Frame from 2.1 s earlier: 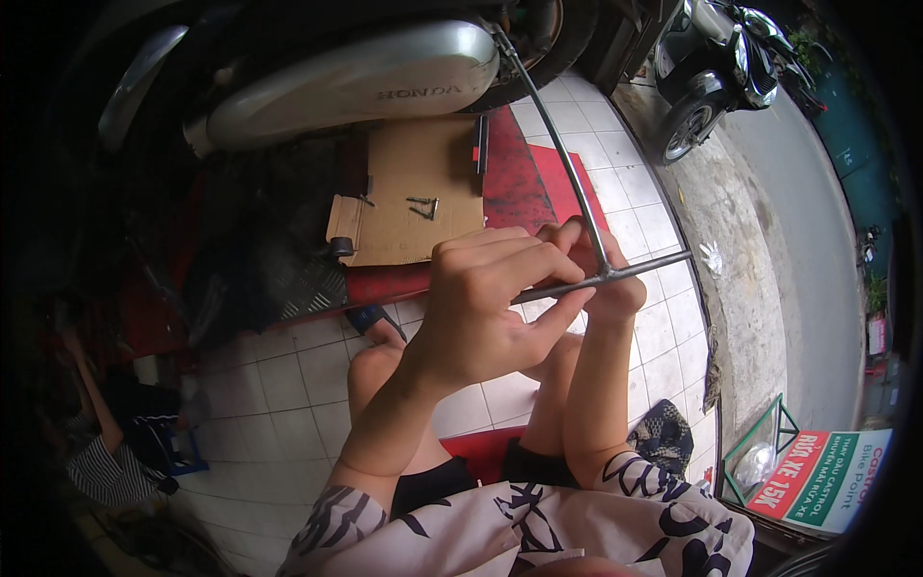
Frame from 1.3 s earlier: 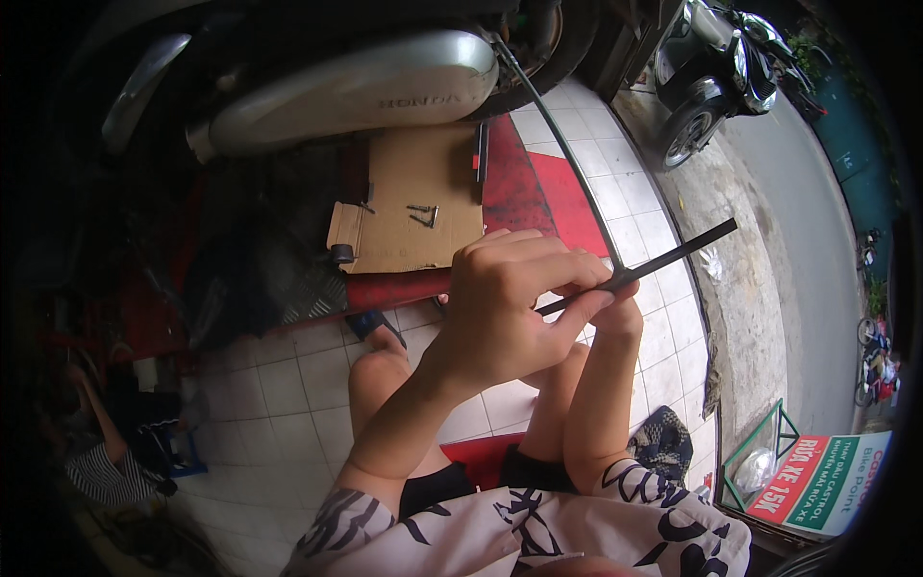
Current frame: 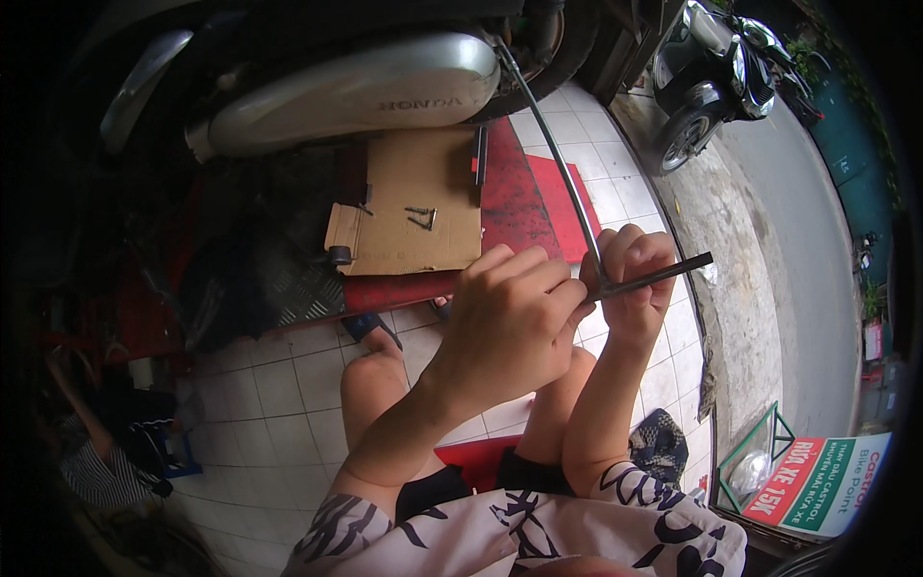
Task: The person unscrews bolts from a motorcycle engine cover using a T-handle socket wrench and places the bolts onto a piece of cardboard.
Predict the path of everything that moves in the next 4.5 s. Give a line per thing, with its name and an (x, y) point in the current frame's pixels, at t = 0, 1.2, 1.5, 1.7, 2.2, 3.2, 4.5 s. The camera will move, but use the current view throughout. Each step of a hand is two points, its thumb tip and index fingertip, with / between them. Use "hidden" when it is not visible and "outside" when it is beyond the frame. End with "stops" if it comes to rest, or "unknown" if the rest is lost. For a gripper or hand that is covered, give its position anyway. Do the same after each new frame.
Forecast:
T-handle socket wrench: (561, 166) (552, 162) (545, 165) (543, 165) (551, 170) (549, 165) (590, 164)
left hand: (578, 307)/(569, 301) (594, 300)/(572, 222) (580, 298)/(536, 253) (575, 295)/(527, 265) (585, 305)/(549, 300) (598, 284)/(576, 285) (609, 196)/(608, 224)
right hand: (642, 292)/(627, 248) (621, 316)/(606, 242) (681, 313)/(682, 242) (626, 301)/(614, 260) (583, 314)/(561, 288) (607, 302)/(547, 296) (668, 282)/(672, 256)

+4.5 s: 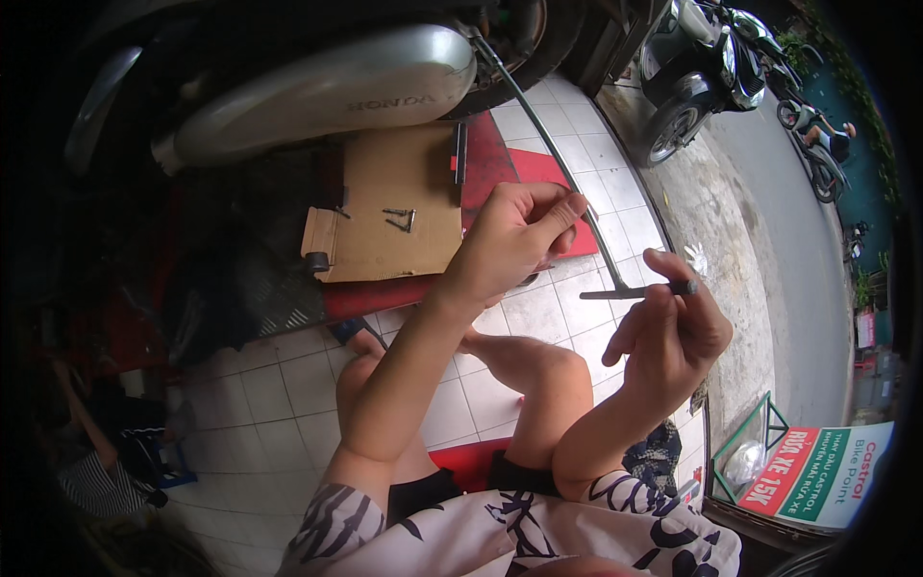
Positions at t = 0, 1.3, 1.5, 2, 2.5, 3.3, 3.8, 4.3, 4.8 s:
T-handle socket wrench: (561, 164) (542, 169) (541, 172) (531, 173) (554, 174) (414, 455) (460, 522) (495, 557) (586, 497)
left hand: (583, 198)/(582, 227) (538, 149)/(554, 161) (534, 152)/(549, 161) (516, 146)/(531, 151) (535, 141)/(555, 152) (397, 445)/(418, 441) (440, 507)/(459, 501) (481, 546)/(495, 533) (588, 484)/(596, 453)
right hand: (646, 291)/(650, 263) (606, 338)/(625, 258) (558, 395)/(543, 305) (562, 382)/(552, 283) (581, 365)/(598, 308) (512, 509)/(510, 489) (560, 544)/(553, 528) (592, 556)/(585, 547) (609, 529)/(622, 516)

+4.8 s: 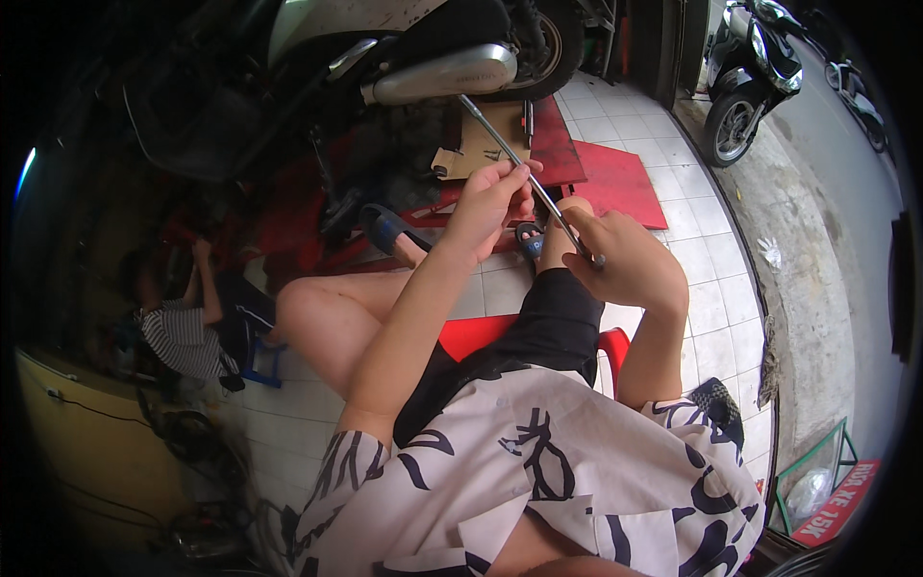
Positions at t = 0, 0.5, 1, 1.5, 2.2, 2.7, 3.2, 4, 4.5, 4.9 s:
T-handle socket wrench: (525, 172) (534, 120) (532, 92) (539, 97) (537, 170) (611, 208) (615, 215) (572, 160) (555, 102) (551, 86)
left hand: (526, 166)/(540, 169) (547, 138)/(552, 151) (540, 95)/(542, 101) (538, 101)/(544, 110) (519, 180)/(528, 192) (467, 311)/(484, 290) (460, 290)/(468, 270) (489, 256)/(474, 258) (554, 106)/(572, 116) (552, 86)/(568, 100)
right hand: (572, 256)/(576, 235) (539, 179)/(540, 170) (550, 171)/(563, 122) (554, 171)/(562, 127) (566, 187)/(548, 178) (606, 167)/(585, 164) (607, 161)/(592, 164) (608, 172)/(588, 169) (586, 152)/(569, 149) (574, 125)/(558, 126)

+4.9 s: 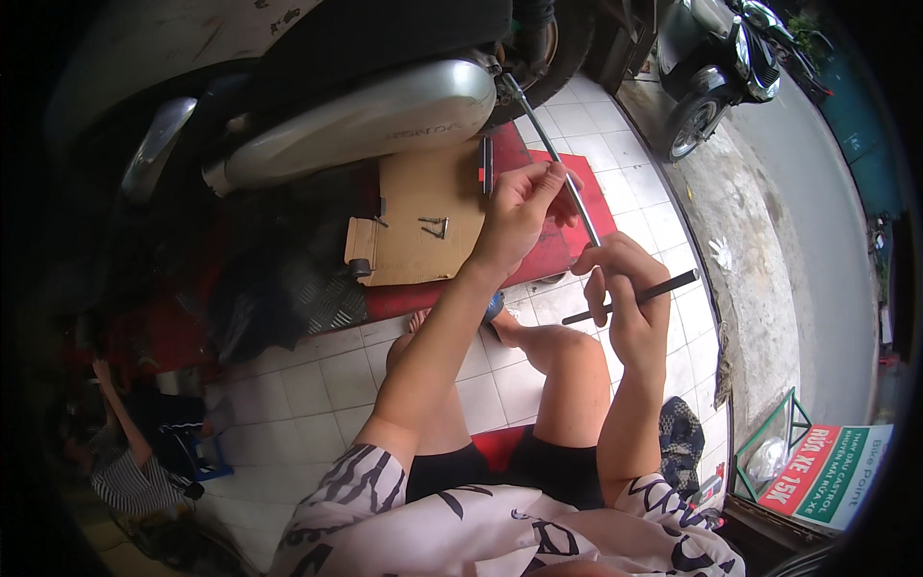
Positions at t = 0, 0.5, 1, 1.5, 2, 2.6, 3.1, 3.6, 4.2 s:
T-handle socket wrench: (562, 172) (558, 170) (559, 171) (567, 171) (578, 182) (570, 180) (573, 182) (571, 181) (552, 189)
left hand: (559, 164)/(580, 190) (556, 164)/(577, 192) (550, 152)/(573, 184) (562, 145)/(576, 174) (571, 149)/(579, 164) (554, 147)/(568, 157) (560, 161)/(572, 157) (548, 146)/(562, 142) (537, 145)/(549, 140)
right hand: (611, 278)/(584, 276) (607, 286)/(581, 281) (603, 280)/(581, 272) (602, 278)/(586, 263) (618, 299)/(618, 264) (708, 296)/(707, 218) (656, 301)/(648, 284) (594, 353)/(619, 265) (546, 391)/(547, 296)

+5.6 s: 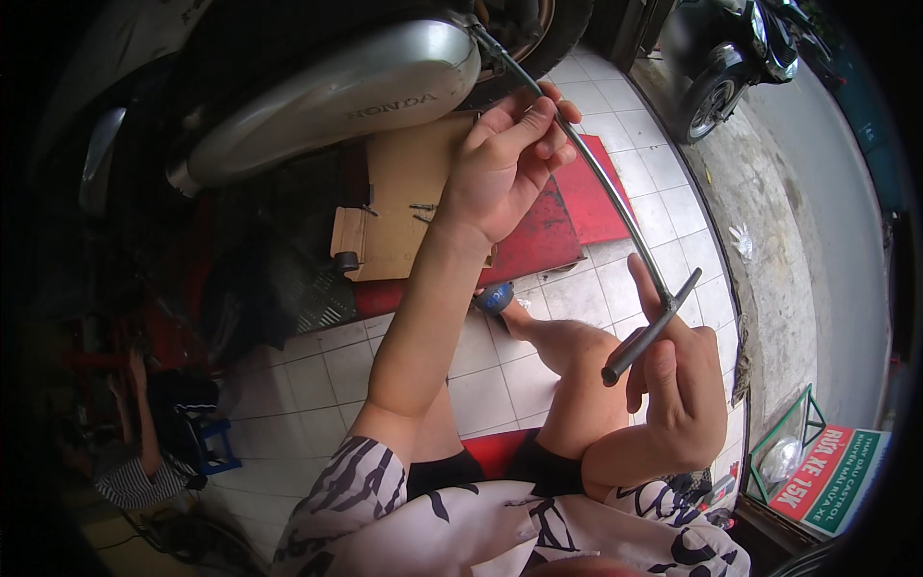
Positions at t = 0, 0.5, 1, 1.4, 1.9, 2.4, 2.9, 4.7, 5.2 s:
T-handle socket wrench: (593, 163) (582, 153) (562, 168) (539, 176) (533, 179) (524, 178) (519, 171) (503, 203) (502, 201)
left hand: (539, 101)/(554, 97) (561, 122)/(576, 120) (527, 116)/(550, 112) (509, 114)/(532, 111) (501, 111)/(522, 101) (490, 105)/(512, 97) (501, 117)/(518, 110) (387, 232)/(378, 227) (396, 234)/(391, 229)
right hand: (653, 329)/(622, 279) (646, 352)/(660, 266) (623, 371)/(659, 261) (520, 434)/(497, 325) (540, 441)/(532, 323) (543, 436)/(539, 325) (587, 234)/(567, 229) (507, 222)/(519, 256) (507, 218)/(524, 253)

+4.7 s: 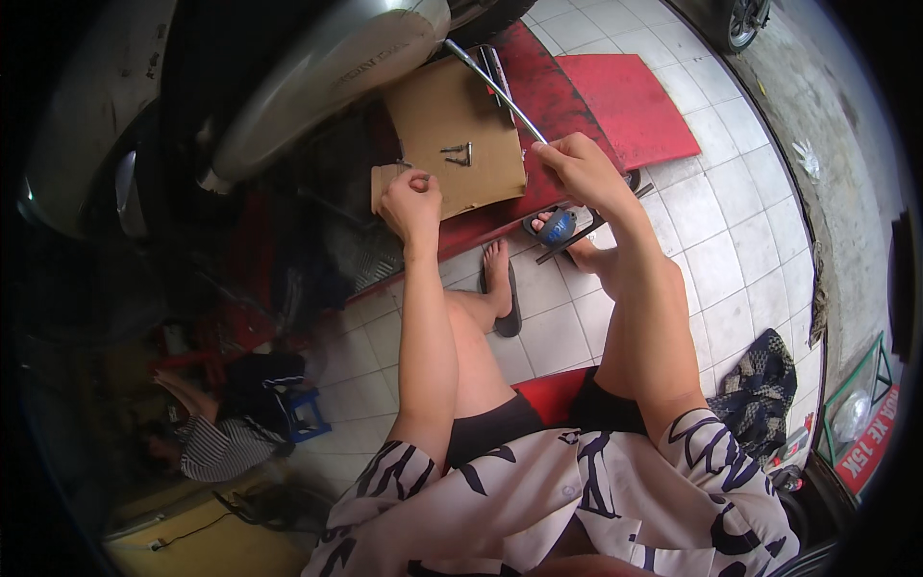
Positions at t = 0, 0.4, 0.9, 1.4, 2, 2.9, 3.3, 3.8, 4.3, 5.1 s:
T-handle socket wrench: (528, 127) (526, 125) (502, 140) (477, 150) (467, 142) (481, 130) (501, 143) (500, 141) stops
engine cover bolt: hidden (435, 173) (443, 162) (452, 150) stops
left hand: (429, 177)/(420, 174) (439, 177)/(432, 174) (455, 174)/(448, 174) (386, 225)/(402, 217) (528, 250)/(510, 255) (459, 266)/(394, 251) (552, 267)/(528, 246) (604, 299)/(567, 225) (581, 308)/(540, 258) (567, 307)/(488, 257)
right hand: (536, 146)/(557, 180) (535, 142)/(560, 176) (501, 158)/(521, 197) (473, 169)/(493, 201) (467, 137)/(479, 179) (493, 114)/(492, 138) (514, 105)/(511, 126) (509, 115)/(498, 131) (503, 123)/(487, 135) (501, 128)/(479, 136)

